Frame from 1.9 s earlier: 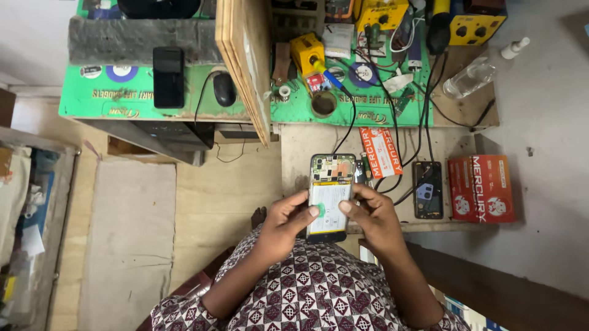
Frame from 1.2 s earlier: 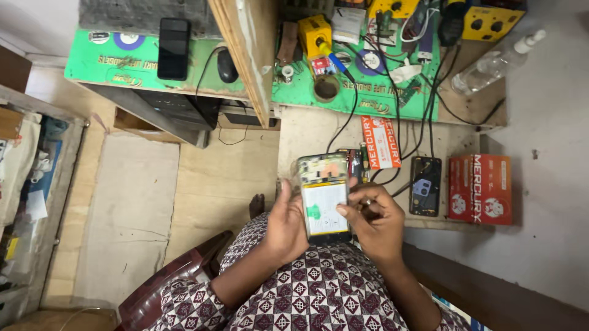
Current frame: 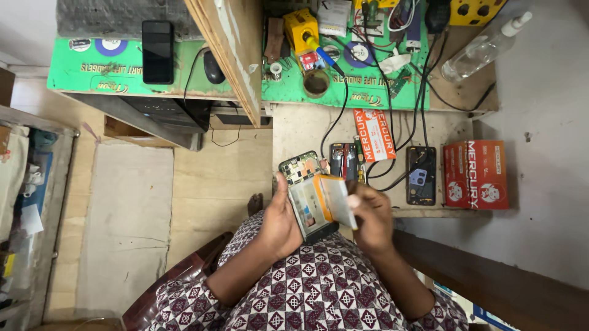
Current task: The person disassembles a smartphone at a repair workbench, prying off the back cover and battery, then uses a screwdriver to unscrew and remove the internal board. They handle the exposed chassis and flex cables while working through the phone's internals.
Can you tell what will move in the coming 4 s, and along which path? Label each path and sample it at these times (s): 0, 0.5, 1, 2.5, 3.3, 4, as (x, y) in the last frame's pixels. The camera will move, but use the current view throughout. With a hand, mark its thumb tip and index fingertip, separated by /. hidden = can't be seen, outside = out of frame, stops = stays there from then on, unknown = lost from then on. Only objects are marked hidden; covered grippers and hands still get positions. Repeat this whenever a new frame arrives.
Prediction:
opened phone chassis: (308, 197) (285, 203) (251, 207) (276, 217) (271, 208) (250, 202)
white phone battery: (338, 201) (338, 208) (313, 185) (295, 167) stops
red tweezers: (344, 164) (344, 164) (344, 164) (355, 172) (362, 178) (341, 178)
left hand: (276, 175)/(321, 169) (250, 178)/(299, 171) (212, 185)/(264, 175) (254, 193)/(290, 187) (251, 182)/(288, 178) (232, 179)/(268, 172)
right hand: (351, 202)/(354, 211) (339, 201)/(333, 194) (315, 181)/(325, 165) (350, 190)/(358, 172) (356, 190)/(367, 183) (345, 196)/(358, 196)

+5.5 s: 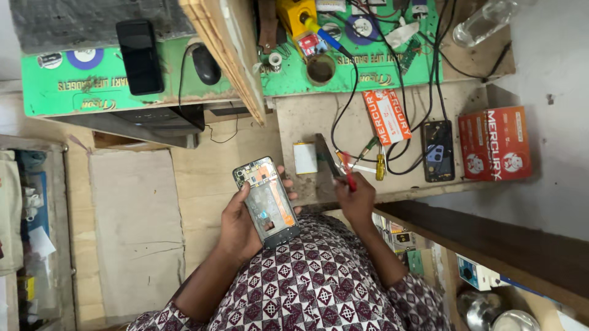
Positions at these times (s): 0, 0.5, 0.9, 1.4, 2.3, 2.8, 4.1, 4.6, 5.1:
opened phone chassis: (267, 202) (259, 206) (256, 208) (264, 210) (307, 174) (322, 177) (356, 170) (363, 159) (356, 152)
black phone display panel: (329, 159) (306, 128) (301, 128) stops
red tweezers: (347, 171) (306, 136) (319, 115) (323, 119) stops
black smartphone: (140, 57) (140, 57) (140, 57) (140, 57) (140, 57) (150, 49) (167, 135) (188, 151) (183, 141)
left hand: (245, 182)/(281, 169) (235, 187)/(272, 172) (232, 189)/(266, 173) (240, 193)/(273, 175) (228, 158)/(222, 141) (179, 72)/(128, 51) (125, 125)/(193, 120) (145, 143)/(202, 123) (165, 141)/(188, 122)
right hand: (337, 182)/(341, 179) (314, 150)/(322, 144) (333, 132)/(334, 119) (340, 137)/(345, 122) (312, 182)/(306, 170) (320, 186)/(321, 177) (354, 179)/(356, 171) (363, 170)/(364, 160) (356, 162)/(356, 151)

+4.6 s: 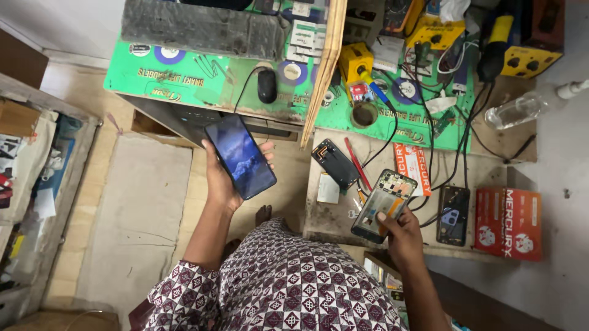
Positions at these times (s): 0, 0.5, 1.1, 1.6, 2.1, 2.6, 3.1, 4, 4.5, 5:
opened phone chassis: (384, 206) (378, 198) (380, 205) (376, 210) (368, 209) (363, 205) (366, 208) (365, 218) (361, 217) (355, 222)
black smartphone: (240, 156) (237, 146) (242, 135) (242, 137) (233, 129) (230, 124) (235, 120) (216, 89) (214, 84) (214, 84)
left hand: (202, 140)/(252, 136) (217, 143)/(240, 131) (237, 151)/(243, 129) (230, 147)/(243, 127) (229, 154)/(240, 122) (232, 149)/(236, 118) (242, 141)/(239, 114) (198, 71)/(200, 83) (290, 175)/(297, 169) (350, 202)/(357, 196)
right hand: (382, 216)/(383, 207) (376, 207)/(377, 197) (377, 214)/(380, 204) (373, 218)/(375, 211) (367, 217)/(370, 210) (361, 213)/(364, 207) (362, 217)/(366, 211) (362, 225)/(366, 215) (358, 226)/(360, 213) (398, 230)/(399, 223)

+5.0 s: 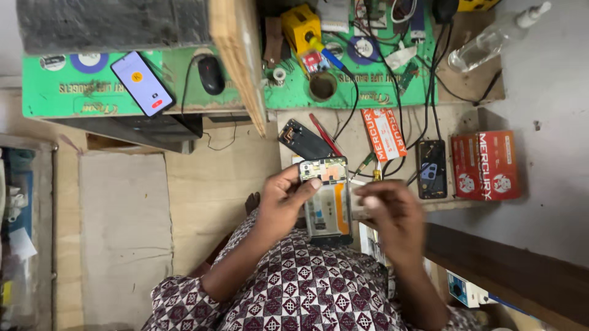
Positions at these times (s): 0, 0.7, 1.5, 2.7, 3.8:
opened phone chassis: (327, 201) (355, 218) (354, 224) (327, 226) (331, 226)
left hand: (317, 183)/(324, 174) (343, 206)/(349, 193) (349, 205)/(352, 196) (312, 196)/(313, 198) (321, 198)/(324, 196)
right hand: (370, 201)/(370, 194) outside (371, 191)/(368, 184) (337, 196)/(334, 196) (343, 194)/(338, 193)

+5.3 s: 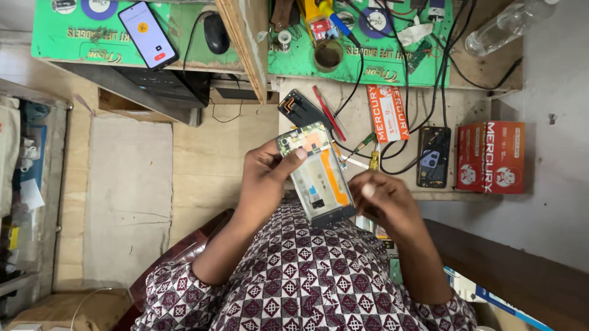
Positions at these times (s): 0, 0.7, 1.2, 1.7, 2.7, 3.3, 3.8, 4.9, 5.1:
opened phone chassis: (317, 175) (275, 204) (249, 201) (265, 201) (285, 204) (285, 192) (285, 188) (288, 159) (288, 159)
green screwdriver: (364, 143) (364, 143) (361, 150) (379, 134) (361, 168) (352, 171) (339, 168) (348, 140) (345, 139)
left hand: (302, 153)/(308, 146) (274, 155)/(309, 185) (246, 170)/(281, 155) (248, 172)/(282, 142) (255, 157)/(304, 158) (279, 158)/(307, 152) (288, 151)/(305, 153) (295, 114)/(310, 132) (296, 115)/(310, 132)
right hand: (366, 189)/(353, 187) (316, 189)/(309, 185) (357, 145)/(368, 138) (370, 132)/(389, 117) (354, 171)/(389, 158) (345, 173)/(350, 162) (329, 168)/(337, 164) (341, 138)/(342, 127) (338, 144)/(339, 129)

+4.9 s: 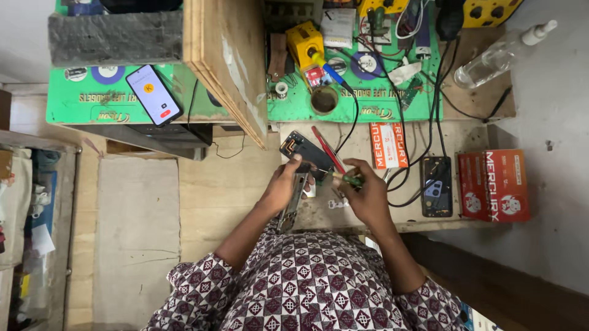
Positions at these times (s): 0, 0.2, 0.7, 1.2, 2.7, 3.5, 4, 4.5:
opened phone chassis: (293, 199) (293, 198) (292, 198) (292, 197) (301, 176) (298, 196) (299, 199) (299, 203)
green screwdriver: (350, 180) (347, 179) (343, 176) (338, 174) (331, 168) (333, 166) (337, 170) (350, 190)
left hand: (296, 156)/(312, 169) (297, 156)/(312, 170) (294, 156)/(309, 170) (292, 155)/(310, 170) (327, 173)/(301, 135) (299, 157)/(311, 155) (281, 158)/(315, 168) (278, 164)/(314, 173)
right hand: (343, 177)/(343, 166) (341, 181)/(341, 166) (338, 174)/(336, 165) (336, 174)/(334, 173) (332, 163)/(330, 157) (319, 166)/(316, 163) (342, 172)/(336, 163) (340, 191)/(341, 181)

